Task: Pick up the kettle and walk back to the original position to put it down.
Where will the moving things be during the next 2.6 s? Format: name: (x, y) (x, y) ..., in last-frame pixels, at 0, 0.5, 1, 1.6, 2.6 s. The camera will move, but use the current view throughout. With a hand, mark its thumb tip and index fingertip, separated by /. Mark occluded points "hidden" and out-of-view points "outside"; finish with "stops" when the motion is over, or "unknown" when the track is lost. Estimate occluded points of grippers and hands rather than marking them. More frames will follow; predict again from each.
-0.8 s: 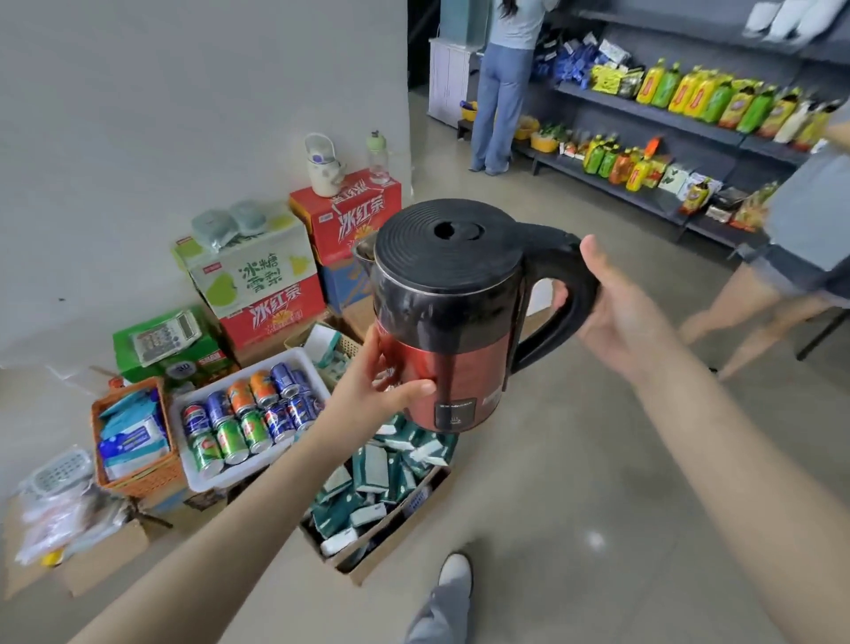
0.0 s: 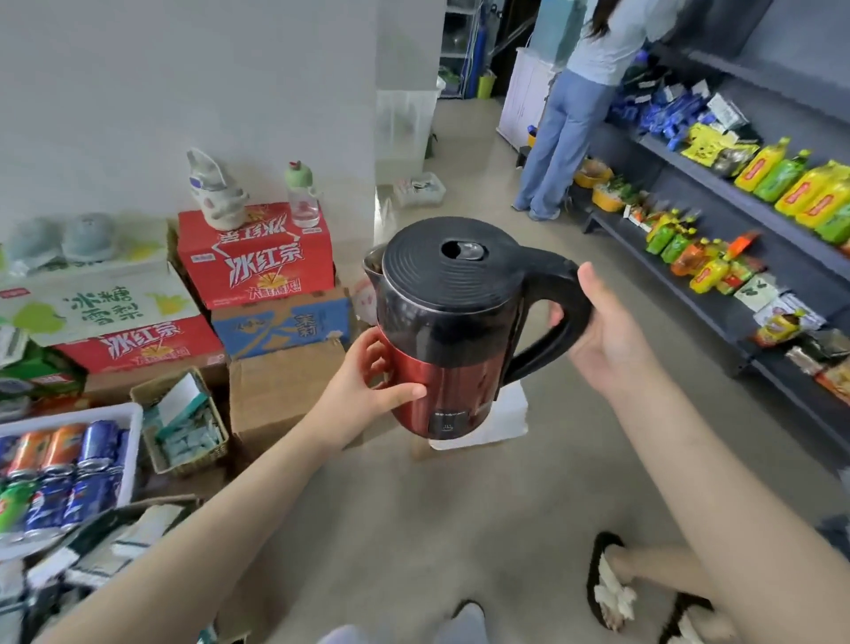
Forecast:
red and black electric kettle: (452, 327) (495, 264) (472, 299) (476, 320) (472, 323)
left hand: (428, 387)/(399, 328) (485, 303)/(451, 286) (477, 320)/(444, 315) (474, 351)/(440, 339) (470, 355)/(438, 344)
right hand: (573, 263)/(544, 277) (557, 208)/(550, 223) (513, 266)/(508, 275) (516, 293)/(510, 308) (510, 294)/(503, 307)

